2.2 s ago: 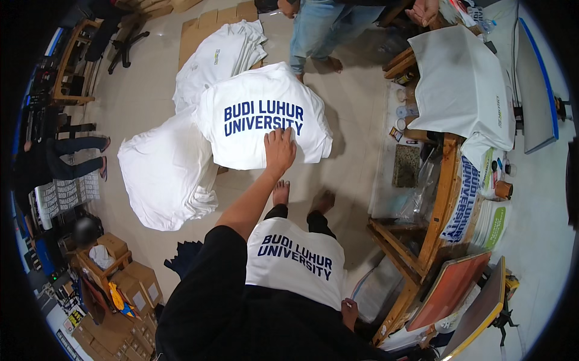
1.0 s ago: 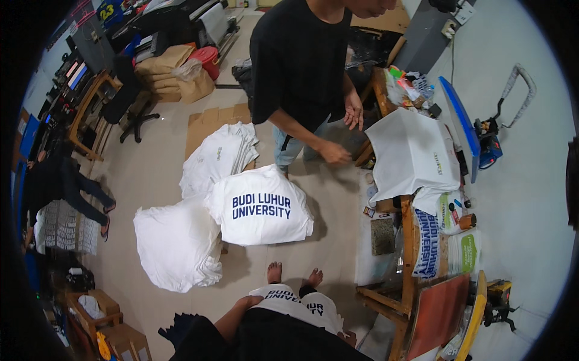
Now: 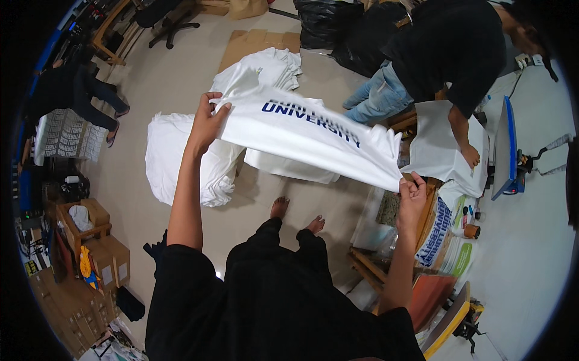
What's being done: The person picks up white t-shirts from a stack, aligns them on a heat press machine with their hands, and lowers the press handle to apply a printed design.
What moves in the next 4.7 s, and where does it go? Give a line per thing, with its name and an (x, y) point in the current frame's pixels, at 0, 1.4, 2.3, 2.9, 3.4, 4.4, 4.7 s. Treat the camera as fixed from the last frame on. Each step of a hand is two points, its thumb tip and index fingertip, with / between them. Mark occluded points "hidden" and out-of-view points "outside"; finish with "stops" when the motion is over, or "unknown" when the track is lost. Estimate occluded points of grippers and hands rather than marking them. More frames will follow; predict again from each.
white t-shirt with blue university print: (308, 131) (290, 138) stops
plain white t-shirt: (181, 158) (181, 158) (181, 158) (192, 156) (197, 162) (217, 110) (343, 232)
left hand: (230, 105)/(222, 96) (304, 159)/(297, 142) (284, 149)/(274, 135) (192, 191)/(185, 202) (178, 209)/(183, 211) (221, 131)/(224, 129) (323, 318)/(329, 304)
right hand: (402, 180)/(411, 174) (324, 274)/(325, 275) (328, 272)/(328, 272) (332, 262)/(332, 261) (343, 253)/(343, 252) (331, 252)/(335, 248) (352, 242)/(367, 229)

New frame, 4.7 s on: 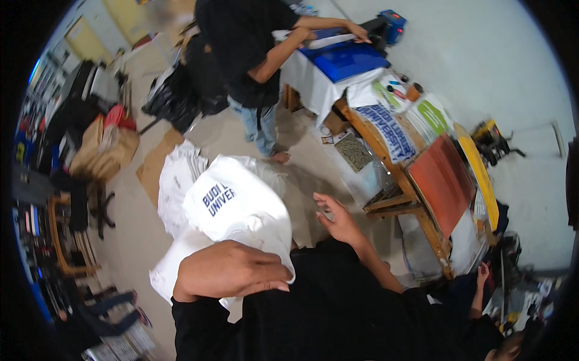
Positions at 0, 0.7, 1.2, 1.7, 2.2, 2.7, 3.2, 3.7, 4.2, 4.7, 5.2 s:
plain white t-shirt: (258, 226) (399, 204) (424, 198) (432, 191) (468, 206) (472, 213) (476, 201) (478, 202) (478, 201) (487, 205) (474, 203)
left hand: (283, 293)/(283, 279) (398, 193)/(395, 183) (458, 195)/(459, 181) (458, 156)/(455, 147) (405, 116)/(403, 108) (402, 146)/(403, 139) (423, 123)/(422, 123) (429, 119)/(429, 114) (433, 114)/(434, 110) (439, 113)/(438, 107) (439, 124)/(438, 122)
right hand: (319, 215)/(317, 196) (392, 228)/(386, 223) (389, 221)/(379, 206) (409, 204)/(406, 203) (483, 237)/(489, 232) (502, 245)/(505, 241) (497, 241)/(498, 241) (495, 244)/(494, 242) (491, 248)/(492, 245) (498, 249)/(500, 247) (494, 247)/(492, 247)

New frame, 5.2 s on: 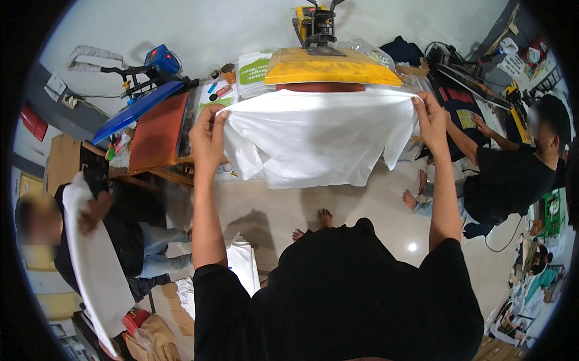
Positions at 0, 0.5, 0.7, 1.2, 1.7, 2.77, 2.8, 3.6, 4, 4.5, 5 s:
plain white t-shirt: (317, 134) (329, 150) (323, 134) (321, 135) (319, 129) (326, 140) (326, 139) (326, 126) (331, 128) (333, 131) (324, 132)
left hand: (226, 112)/(224, 111) (240, 148)/(241, 141) (243, 114)/(245, 108) (269, 114)/(268, 115) (272, 90)/(272, 93) (299, 99)/(295, 96) (303, 99)/(299, 96) (305, 87)/(303, 83) (314, 88)/(312, 83) (308, 90)/(305, 83) (264, 141)/(270, 150)
right hand: (415, 99)/(414, 100) (427, 135)/(427, 132) (425, 110)/(426, 108) (405, 120)/(408, 123) (378, 87)/(380, 89) (360, 85)/(365, 86) (359, 84)/(364, 86) (351, 79)/(357, 81) (352, 78)/(359, 80) (364, 84)/(370, 88) (385, 130)/(380, 134)

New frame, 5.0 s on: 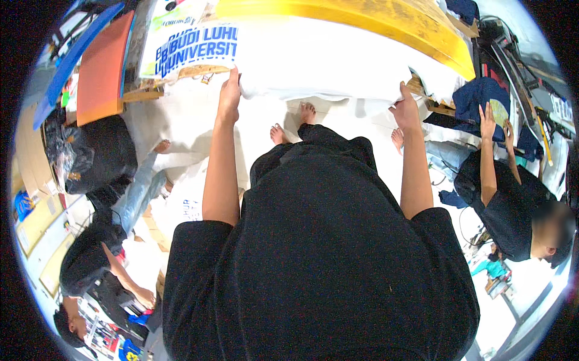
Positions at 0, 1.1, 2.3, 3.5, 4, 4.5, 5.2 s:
plain white t-shirt: (321, 61) (321, 59) (318, 60) (322, 61) (332, 51) (332, 53) (356, 63)
left hand: (233, 67)/(243, 73) (225, 59)/(225, 63) (235, 73)/(238, 83) (269, 52)/(252, 35) outside outside outside
right hand: (404, 84)/(394, 82) (419, 96)/(413, 90) (404, 106)/(401, 101) (378, 67)/(394, 53) (397, 19)/(403, 15) (407, 22)/(404, 21) outside

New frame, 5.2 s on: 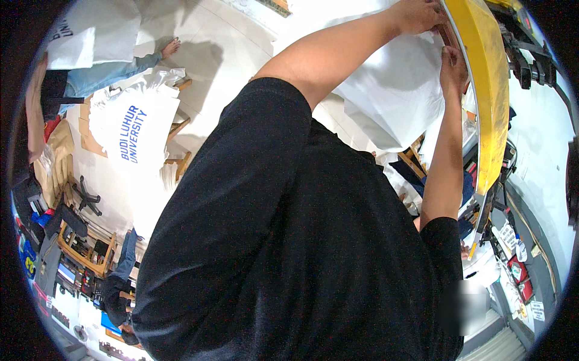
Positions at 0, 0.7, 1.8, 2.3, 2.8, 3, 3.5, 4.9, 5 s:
plain white t-shirt: (394, 90) (394, 87) (379, 86) (378, 81) (372, 86) (374, 87) (375, 84) (367, 64) (367, 65)
right hand: (443, 48)/(451, 45) (439, 39)/(457, 35) (441, 64)/(453, 59) (446, 79)/(459, 77) (447, 100)/(460, 100) (447, 103)/(461, 104) (438, 95)/(459, 95) (427, 80)/(447, 81) (430, 80)/(448, 81)

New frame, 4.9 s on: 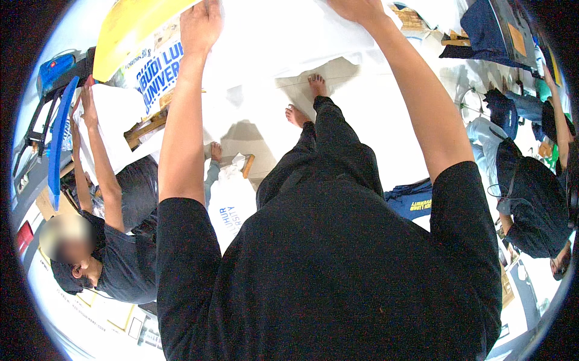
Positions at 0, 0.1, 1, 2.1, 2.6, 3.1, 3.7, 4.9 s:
plain white t-shirt: (280, 38) (283, 38) (290, 34) (298, 34) (287, 35) (292, 34) (309, 32) (306, 25)
left hand: (213, 0)/outside outside (180, 1)/(181, 1) outside outside outside outside outside

